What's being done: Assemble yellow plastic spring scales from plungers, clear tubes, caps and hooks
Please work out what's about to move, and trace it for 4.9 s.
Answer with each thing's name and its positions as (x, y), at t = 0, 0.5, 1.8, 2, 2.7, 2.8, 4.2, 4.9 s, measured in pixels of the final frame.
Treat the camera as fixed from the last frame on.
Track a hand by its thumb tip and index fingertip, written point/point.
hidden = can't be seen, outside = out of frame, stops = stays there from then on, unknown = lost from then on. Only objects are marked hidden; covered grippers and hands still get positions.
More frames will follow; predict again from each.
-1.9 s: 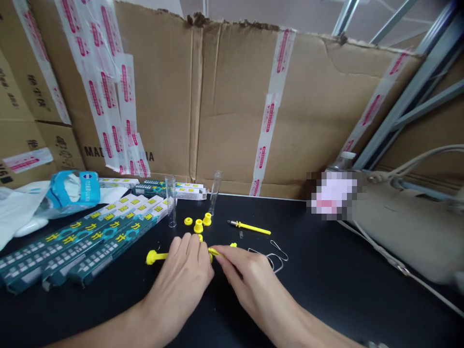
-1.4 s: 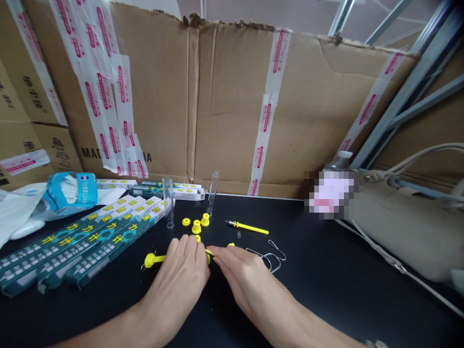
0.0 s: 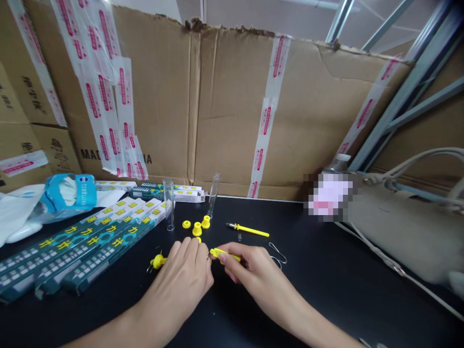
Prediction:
left hand: (196, 258)/(200, 272) (193, 264)/(201, 263) (194, 266)/(197, 274) (189, 266)/(196, 278) (199, 259)/(203, 271) (195, 261)/(201, 273) (197, 257)/(203, 272) (193, 263)/(201, 271)
right hand: (219, 251)/(217, 272) (217, 252)/(209, 264) (215, 255)/(208, 272) (217, 256)/(207, 264) (221, 248)/(229, 267) (220, 251)/(230, 269) (222, 249)/(223, 268) (223, 249)/(227, 263)

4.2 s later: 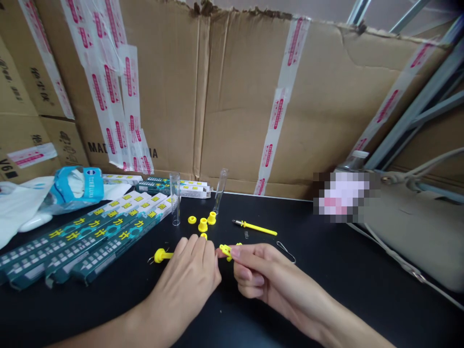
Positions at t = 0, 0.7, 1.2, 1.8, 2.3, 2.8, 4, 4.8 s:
yellow plunger with spring and hook: (168, 255) (169, 259) (166, 258) (165, 258) (165, 259) (166, 256) hidden (156, 261)
yellow slotted adjusting screw: (226, 249) (228, 248) (223, 254) (222, 255) (218, 259) (224, 250) (221, 232) (227, 246)
left hand: (203, 253)/(209, 269) (199, 258)/(207, 267) (194, 261)/(200, 273) (194, 261)/(199, 273) (194, 260)/(199, 276) (205, 252)/(211, 258) (207, 230)/(213, 239) (217, 245)/(224, 257)
right hand: (230, 247)/(231, 266) (232, 246)/(236, 261) (222, 257)/(213, 266) (221, 256)/(211, 270) (221, 263)/(222, 288) (232, 249)/(230, 266) (251, 231)/(243, 236) (226, 248)/(229, 250)

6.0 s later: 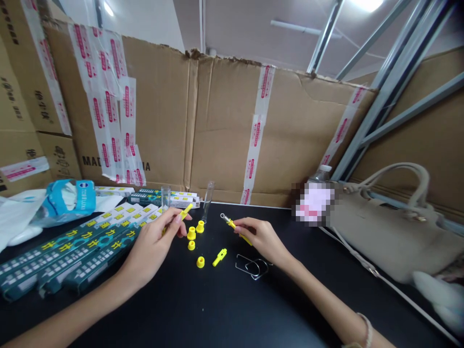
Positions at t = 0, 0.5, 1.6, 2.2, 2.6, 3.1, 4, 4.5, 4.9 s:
yellow plunger with spring and hook: (165, 230) (167, 232) hidden hidden (135, 257) (135, 256) (141, 239) (139, 241) (137, 242)
yellow slotted adjusting screw: (186, 211) (187, 212) (188, 214) (191, 217) (192, 222) (191, 227) (184, 259) stops
yellow flanged cap: (200, 227) (200, 227) (217, 219) (232, 213) (234, 208) (227, 215) (207, 232) stops
left hand: (184, 217)/(187, 227) (183, 217)/(186, 225) (183, 219)/(186, 231) (185, 220)/(188, 232) (186, 223)/(188, 236) (194, 231)/(190, 235) (198, 243)/(200, 237) stops
right hand: (236, 227)/(230, 227) (206, 229)/(205, 219) (214, 221)/(212, 216) (236, 212)/(222, 209) (235, 211)/(225, 207) (227, 219)/(226, 204) (209, 237)/(205, 220) stops

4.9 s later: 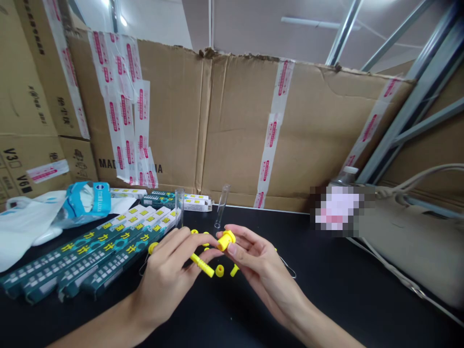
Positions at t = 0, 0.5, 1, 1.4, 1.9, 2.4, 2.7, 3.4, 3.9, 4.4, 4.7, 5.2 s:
yellow plunger with spring and hook: (153, 248) (153, 254) (154, 256) (154, 252) (150, 250) (150, 252) (149, 251) (149, 253) (151, 257) (152, 258) (152, 255) (149, 261)
yellow flanged cap: (226, 241) (237, 232) (227, 237) (227, 237) (227, 237) (225, 238) (225, 239) (223, 242) (240, 223) (229, 235) (226, 238) (234, 228)
left hand: (214, 251)/(216, 245) (213, 248)/(210, 250) (219, 249)/(219, 239) (218, 250)/(223, 240) (217, 249)/(223, 240) (217, 248)/(219, 241) (216, 249)/(221, 240) (211, 244)/(217, 244) (218, 251)/(214, 240) (219, 250)/(221, 238) (218, 249)/(220, 234) (214, 245)/(212, 247)
right hand: (228, 246)/(225, 227) (238, 232)/(230, 226) (228, 240)/(224, 227) (230, 241)/(225, 226) (229, 241)/(224, 227) (229, 242)/(223, 227) (229, 244)/(223, 229) (226, 247)/(221, 231) (240, 232)/(238, 218) (229, 241)/(228, 226) (228, 242)/(224, 227) (233, 234)/(225, 228)

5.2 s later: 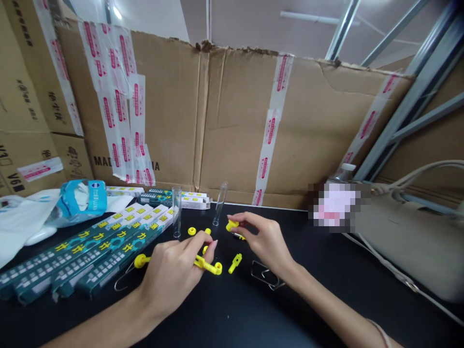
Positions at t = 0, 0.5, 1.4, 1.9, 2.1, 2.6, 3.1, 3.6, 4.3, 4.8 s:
yellow slotted adjusting screw: (204, 265) (204, 265) (203, 264) (202, 268) (202, 265) (204, 267) (205, 271) (206, 270) (206, 267) (206, 246)
yellow flanged cap: (232, 225) (226, 234) (224, 237) (221, 240) (229, 231) (228, 234) (227, 235) (227, 237) (236, 243) (242, 242)
left hand: (212, 243)/(210, 245) (217, 250)/(218, 236) (213, 246)/(217, 239) (204, 244)/(213, 244) (215, 248)/(212, 240) (216, 252)/(220, 240) (211, 252)/(222, 243) (204, 249)/(221, 245) (205, 247)/(217, 248) (211, 246)/(208, 236)
right hand: (231, 232)/(224, 226) (230, 238)/(223, 223) (228, 242)/(221, 227) (224, 244)/(218, 229) (232, 235)/(231, 222) (229, 238)/(225, 224) (230, 239)/(224, 225) (228, 240)/(221, 229) (219, 247)/(211, 246) (229, 244)/(223, 242)

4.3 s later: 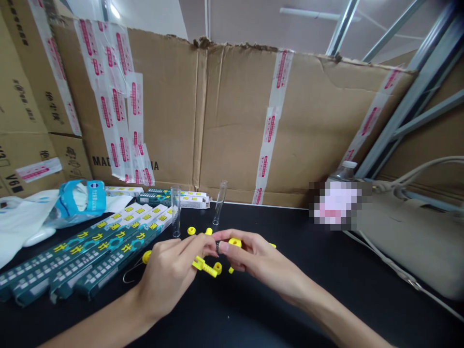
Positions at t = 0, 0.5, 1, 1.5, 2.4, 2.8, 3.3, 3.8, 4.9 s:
yellow plunger with spring and hook: (147, 257) (142, 268) (160, 260) (178, 251) (159, 241) (161, 252) (165, 257) (161, 243) (197, 210)
yellow slotted adjusting screw: (204, 267) (205, 245) (198, 220) (191, 202) (178, 189) (192, 203) (191, 207) (167, 183) (190, 163)
yellow flanged cap: (235, 243) (241, 241) (246, 236) (246, 248) stops
clear plastic tube: (176, 212) (176, 212) (176, 212) (176, 212) (223, 147) (217, 154) (194, 173) (153, 156) (193, 189)
left hand: (204, 246)/(216, 248) (210, 246)/(207, 235) (195, 226)/(201, 219) (190, 207)/(192, 201) (186, 194)/(181, 191) (196, 208)/(188, 198) (200, 216)/(200, 207) (178, 193)/(183, 187) (209, 228)/(214, 225)
right hand: (218, 247)/(210, 246) (229, 243)/(222, 242) (235, 235)/(230, 233) (229, 229)/(230, 224) (220, 149)/(215, 145) (211, 156)/(208, 153) (187, 185)/(186, 180) (155, 293)/(165, 264) (202, 242)/(199, 244)

